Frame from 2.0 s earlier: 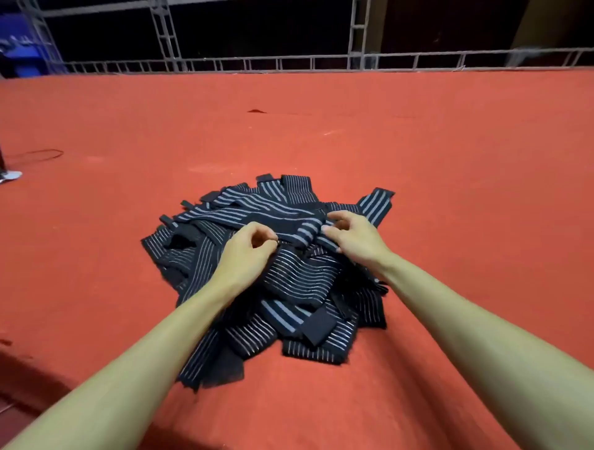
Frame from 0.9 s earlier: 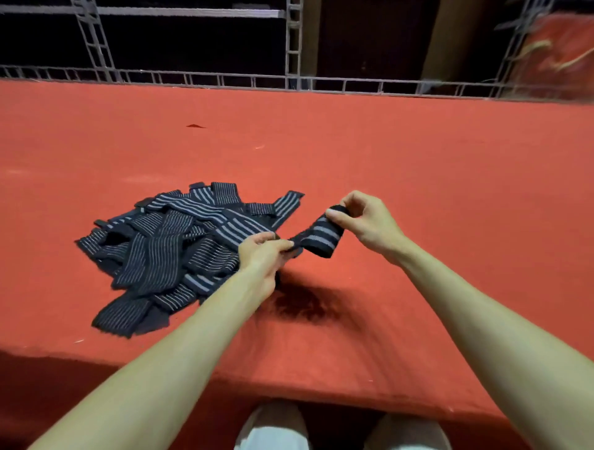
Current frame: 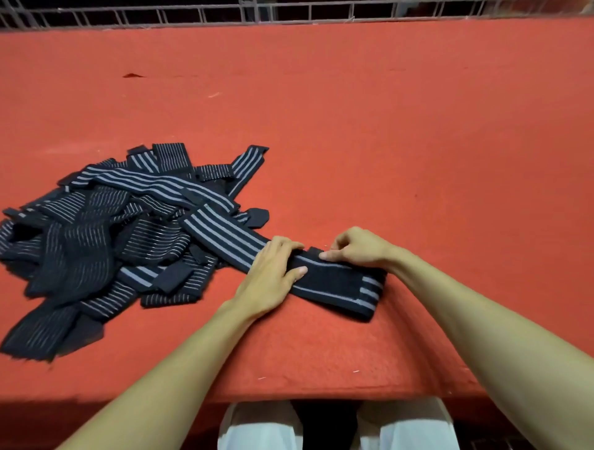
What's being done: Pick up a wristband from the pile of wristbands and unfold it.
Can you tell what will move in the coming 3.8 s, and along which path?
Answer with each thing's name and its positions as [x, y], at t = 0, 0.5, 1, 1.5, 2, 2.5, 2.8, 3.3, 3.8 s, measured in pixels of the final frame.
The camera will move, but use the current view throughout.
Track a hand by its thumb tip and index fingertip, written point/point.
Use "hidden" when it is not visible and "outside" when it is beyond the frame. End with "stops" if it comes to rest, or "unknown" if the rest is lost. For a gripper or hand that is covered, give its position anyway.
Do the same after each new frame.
black wristband with wide grey stripes: [299, 271] [287, 272] [304, 249] [364, 221] [327, 242] [324, 247] [327, 250] [344, 256] [340, 248]
left hand: [306, 267]/[304, 248] [298, 255]/[293, 260] [298, 227]/[293, 224] [353, 201]/[352, 211] [312, 220]/[314, 224] [309, 227]/[307, 224] [309, 278]/[310, 268] [330, 293]/[319, 276] [199, 231]/[209, 227]
right hand: [319, 256]/[335, 261] [340, 240]/[346, 247] [401, 215]/[391, 217] [515, 81]/[477, 114] [364, 165]/[376, 151] [355, 199]/[349, 195] [344, 247]/[349, 255] [361, 273]/[362, 274] [265, 217]/[266, 220]

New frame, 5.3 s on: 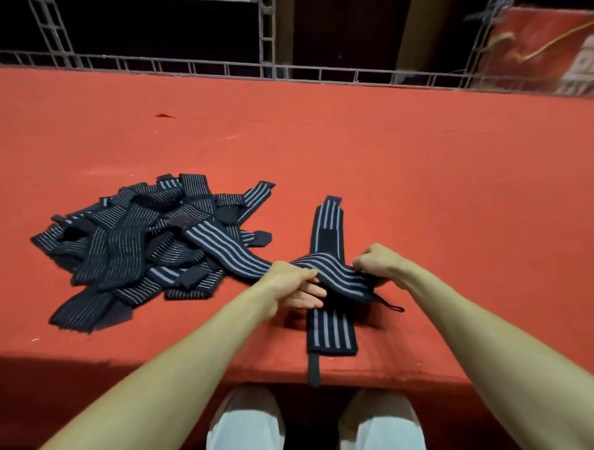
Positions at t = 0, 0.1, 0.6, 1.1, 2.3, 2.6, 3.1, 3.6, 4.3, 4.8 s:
black wristband with wide grey stripes: [329, 260] [329, 260] [329, 260] [329, 260] [329, 260] [329, 260] [329, 260] [329, 271] [321, 270] [315, 275]
black wristband with wide grey stripes: [278, 269] [278, 272] [263, 275] [270, 271] [388, 252] [375, 263] [366, 274] stops
left hand: [317, 272]/[319, 284] [298, 274]/[303, 289] [192, 253]/[200, 248] [179, 254]/[189, 250] [394, 236]/[389, 237] [369, 251]/[365, 261] [362, 257]/[357, 261] [316, 296]/[307, 301] [316, 316]/[294, 291] [326, 232]/[330, 233]
right hand: [355, 268]/[359, 271] [355, 269]/[356, 276] [240, 254]/[245, 242] [227, 226]/[231, 236] [416, 159]/[415, 126] [386, 194]/[383, 169] [369, 221]/[371, 209] [380, 289]/[398, 297] [380, 301]/[396, 306] [372, 223]/[376, 234]

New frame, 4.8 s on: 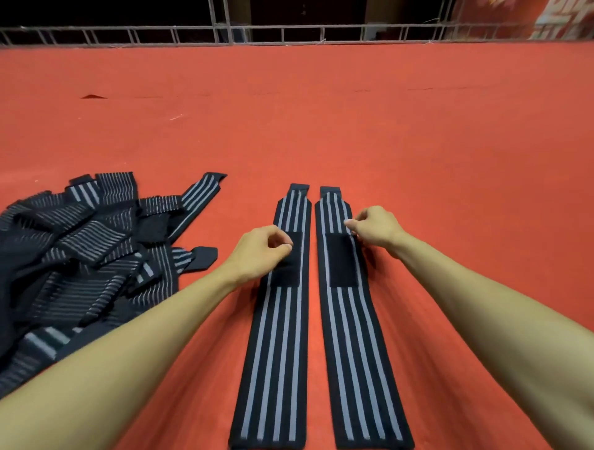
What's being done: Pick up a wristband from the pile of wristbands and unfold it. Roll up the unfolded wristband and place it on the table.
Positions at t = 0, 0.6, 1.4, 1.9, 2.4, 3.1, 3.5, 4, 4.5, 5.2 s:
black wristband with wide grey stripes: [281, 297] [281, 297] [281, 297] [277, 303] [276, 305] [266, 319] hidden hidden outside [292, 377]
black wristband with wide grey stripes: [349, 297] [348, 300] [307, 286] [312, 291] [310, 293] [308, 306] hidden hidden outside [302, 372]
left hand: [286, 244]/[291, 244] [300, 225]/[301, 230] [284, 222]/[285, 216] [283, 196]/[285, 196] [282, 194]/[286, 201] [266, 119]/[261, 147] [272, 11]/outside unknown
right hand: [348, 220]/[354, 234] [337, 197]/[341, 198] [310, 185]/[313, 183] [305, 198]/[308, 197] [303, 198]/[309, 194] [302, 131]/[302, 126] outside unknown

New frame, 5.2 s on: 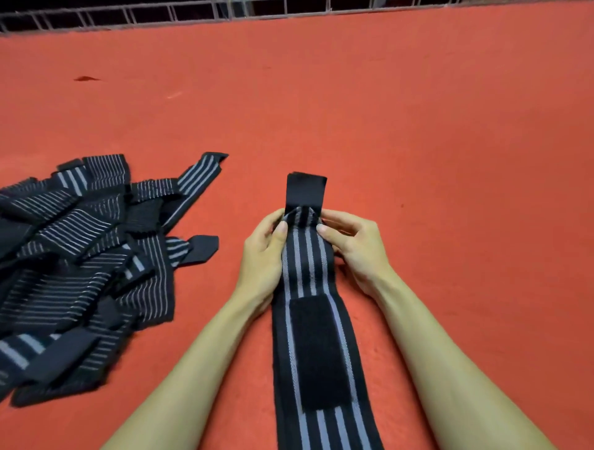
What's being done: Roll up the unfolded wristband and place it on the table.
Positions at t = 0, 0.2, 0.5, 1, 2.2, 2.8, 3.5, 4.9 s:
black wristband with wide grey stripes: [311, 390] [308, 395] [307, 395] [306, 387] [311, 364] [312, 343] [312, 329] [313, 281]
black wristband with wide grey stripes: [325, 390] [327, 395] [327, 394] [326, 386] [322, 362] [321, 341] [318, 327] [316, 279]
left hand: [286, 224]/[293, 210] [288, 225]/[294, 210] [281, 223]/[296, 216] [296, 231]/[284, 201] [294, 233]/[288, 223] [298, 253]/[295, 231] [304, 235]/[294, 224] [312, 240]/[295, 218]
right hand: [320, 229]/[313, 212] [319, 228]/[314, 212] [318, 225]/[311, 212] [315, 221]/[318, 199] [307, 249]/[315, 227] [313, 217]/[307, 229] [323, 230]/[320, 207] [345, 212]/[322, 211]

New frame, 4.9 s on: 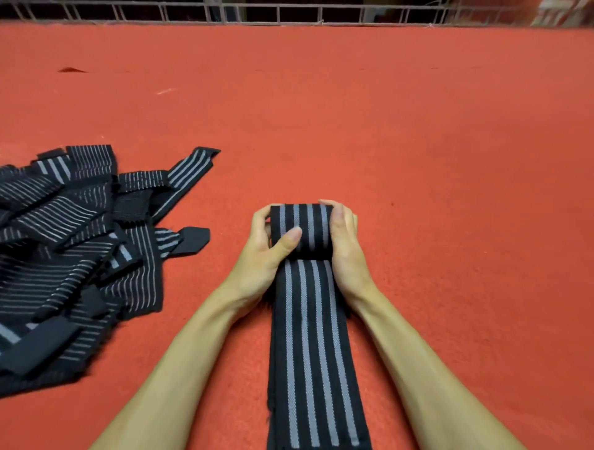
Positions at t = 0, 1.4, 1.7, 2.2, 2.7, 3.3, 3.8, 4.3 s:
black wristband with wide grey stripes: [304, 269] [300, 250] [302, 246] [305, 238] [322, 244] outside outside outside
black wristband with wide grey stripes: [307, 269] [300, 250] [302, 246] [305, 238] [322, 244] outside outside outside
left hand: [304, 229]/[287, 209] [306, 238]/[288, 199] [302, 257]/[299, 210] [298, 231]/[297, 214] [310, 248]/[291, 221] [578, 293]/[546, 267] outside/[558, 268] [348, 266]/[352, 250]
right hand: [337, 202]/[314, 203] [323, 201]/[305, 203] [315, 207]/[314, 212] [317, 239]/[321, 197] [323, 234]/[324, 213] outside outside [403, 259]/[393, 242]

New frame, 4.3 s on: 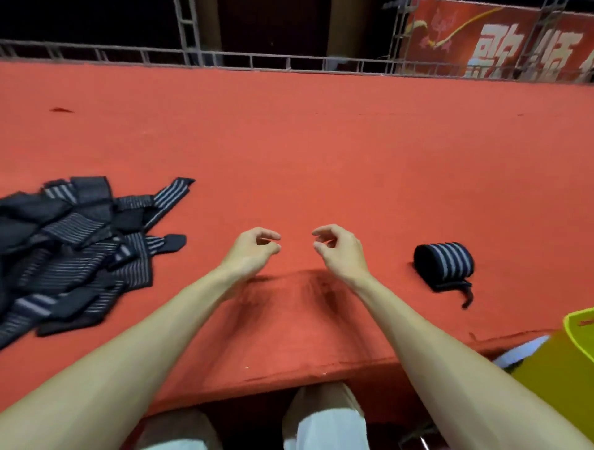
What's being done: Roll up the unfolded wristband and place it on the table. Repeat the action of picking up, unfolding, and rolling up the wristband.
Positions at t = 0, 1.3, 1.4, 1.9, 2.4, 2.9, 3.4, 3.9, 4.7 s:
black wristband with thin white stripes: [76, 228] [46, 224] [50, 222] [106, 225] [174, 277] [185, 286] stops
black wristband with thin white stripes: hidden hidden hidden hidden outside outside outside outside [403, 400]
left hand: [279, 248]/[283, 240] [77, 249]/[86, 248] [72, 240]/[81, 244] [152, 235]/[142, 242] [215, 277]/[215, 300] [169, 297]/[163, 271] [113, 260]/[97, 283] [68, 191]/[53, 220] [321, 208]/[327, 213]
right hand: [316, 246]/[310, 236] [95, 221]/[105, 223] [98, 216]/[107, 216] [181, 219]/[169, 219] [261, 257]/[267, 264] [186, 266]/[179, 269] [183, 274]/[177, 270] [122, 203]/[128, 193] [332, 124]/[330, 115]

